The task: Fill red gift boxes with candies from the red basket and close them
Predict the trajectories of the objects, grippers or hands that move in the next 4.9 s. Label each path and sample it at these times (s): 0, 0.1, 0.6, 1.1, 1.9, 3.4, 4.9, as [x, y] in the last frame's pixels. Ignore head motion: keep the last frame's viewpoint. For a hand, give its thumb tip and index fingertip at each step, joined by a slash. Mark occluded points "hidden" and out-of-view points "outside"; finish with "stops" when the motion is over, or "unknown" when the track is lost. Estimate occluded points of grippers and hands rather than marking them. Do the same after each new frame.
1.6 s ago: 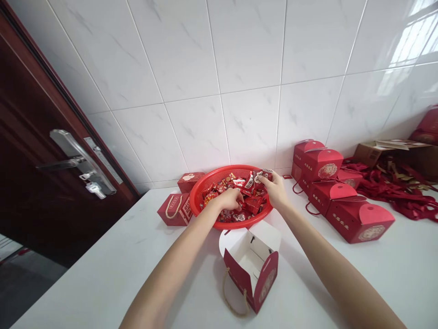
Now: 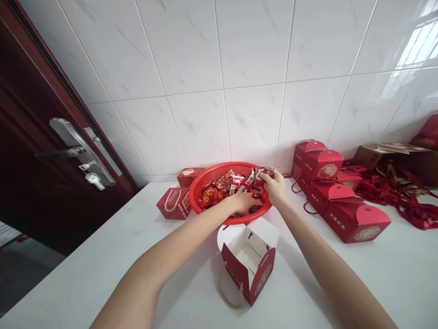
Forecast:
red gift box with round emblem and rope handles: [248, 263] [248, 263] [248, 263] [248, 263] [248, 263] [250, 269] [255, 271]
handful of wrapped candies: [262, 174] [262, 174] [263, 174] [262, 174] [252, 209] [249, 268] hidden
left hand: [248, 215]/[260, 213] [248, 215]/[257, 213] [245, 193]/[249, 183] [246, 185]/[246, 177] [233, 237]/[235, 228] [229, 283]/[232, 247] [254, 283]/[252, 245]
right hand: [260, 172]/[262, 173] [259, 173]/[262, 173] [261, 171]/[263, 173] [260, 171]/[262, 172] [250, 211]/[246, 212] [266, 244]/[261, 225] [261, 238]/[261, 251]

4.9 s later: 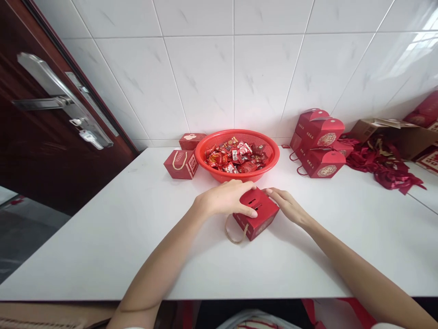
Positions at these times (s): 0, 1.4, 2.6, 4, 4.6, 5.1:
red gift box with round emblem and rope handles: [256, 213] [326, 207] [353, 162] [359, 162] stops
red gift box with square label and rope handles: [181, 164] [181, 164] [181, 164] [178, 108] [262, 155] [272, 181]
left hand: [258, 217]/[255, 195] [276, 184]/[277, 160] [239, 165]/[239, 166] [187, 133]/[123, 97] [259, 185]/[241, 149] [253, 176]/[269, 183]
right hand: [263, 189]/[261, 201] [358, 166]/[352, 175] [350, 160]/[358, 160] [294, 161]/[292, 164] [301, 151]/[306, 164] [294, 169]/[314, 174]

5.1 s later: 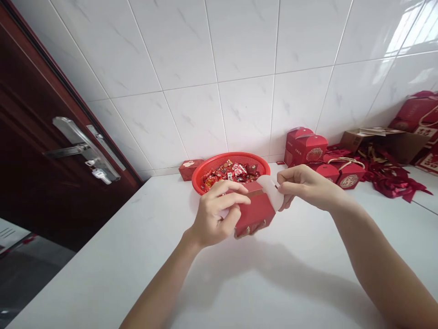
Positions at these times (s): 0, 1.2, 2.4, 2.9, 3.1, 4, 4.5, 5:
red gift box with square label and rope handles: [252, 207] [252, 241] [244, 235] stops
left hand: [236, 202]/[251, 207] [249, 256]/[235, 235] [224, 210]/[217, 205] [233, 200]/[234, 188] [233, 202]/[232, 186] [233, 197]/[233, 193] [236, 176]/[235, 176] [246, 196]/[248, 192]
right hand: [273, 192]/[292, 195] [249, 227]/[253, 235] [262, 216]/[250, 203] [273, 182]/[267, 181] [270, 183]/[264, 183] [241, 167]/[241, 166] stops

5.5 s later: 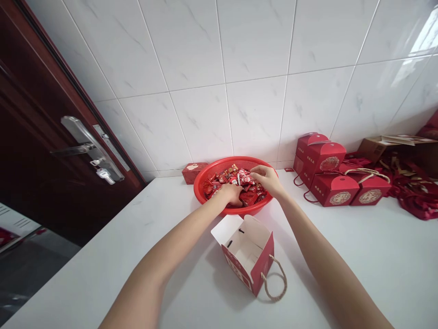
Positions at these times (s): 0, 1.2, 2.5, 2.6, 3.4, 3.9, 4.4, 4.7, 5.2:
left hand: [240, 206]/[239, 199] [243, 210]/[244, 205] [240, 175]/[245, 169] [240, 177]/[243, 165] [242, 175]/[238, 172] [243, 175]/[242, 170] [246, 177]/[248, 167] [249, 176]/[246, 164] [252, 177]/[250, 170]
right hand: [251, 175]/[250, 174] [250, 175]/[249, 176] [251, 168]/[254, 171] [252, 167]/[255, 170] [246, 176]/[246, 172] [250, 178]/[257, 175] [248, 174]/[254, 171] [250, 170]/[255, 170] [252, 170]/[257, 166]

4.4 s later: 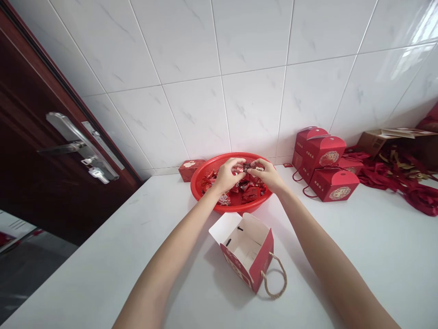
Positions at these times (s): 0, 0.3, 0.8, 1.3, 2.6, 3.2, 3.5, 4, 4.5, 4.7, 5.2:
handful of wrapped candies: [250, 166] [251, 167] [258, 166] [254, 168] [252, 166] [259, 163] [256, 165] [258, 164] stops
red and gold snack packet: hidden hidden hidden hidden hidden hidden hidden [225, 175] [236, 165] [237, 176] [250, 193]
left hand: [244, 174]/[246, 163] [247, 172]/[244, 160] [250, 174]/[249, 167] [252, 176]/[250, 170] [250, 174]/[247, 163] [225, 175]/[226, 172] [229, 178]/[234, 176] [228, 187]/[228, 179] [237, 179]/[233, 176] [238, 168]/[236, 179] [235, 193]/[234, 180]
right hand: [247, 171]/[252, 168] [248, 167]/[254, 167] [250, 167]/[256, 163] [253, 170]/[253, 162] [247, 170]/[248, 166] [249, 163]/[251, 162] stops

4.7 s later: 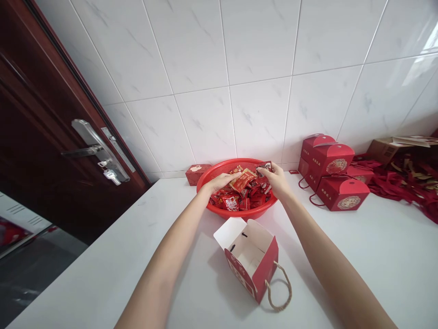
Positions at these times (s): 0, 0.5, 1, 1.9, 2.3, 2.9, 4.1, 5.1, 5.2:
red and gold snack packet: [242, 181] [255, 199] [255, 199] [255, 199] [255, 199] [255, 199] [255, 199] hidden hidden
left hand: [243, 174]/[242, 183] [240, 198]/[239, 184] [238, 199]/[243, 190] [237, 180]/[242, 178] [234, 179]/[238, 183] [246, 196]/[245, 190] unknown

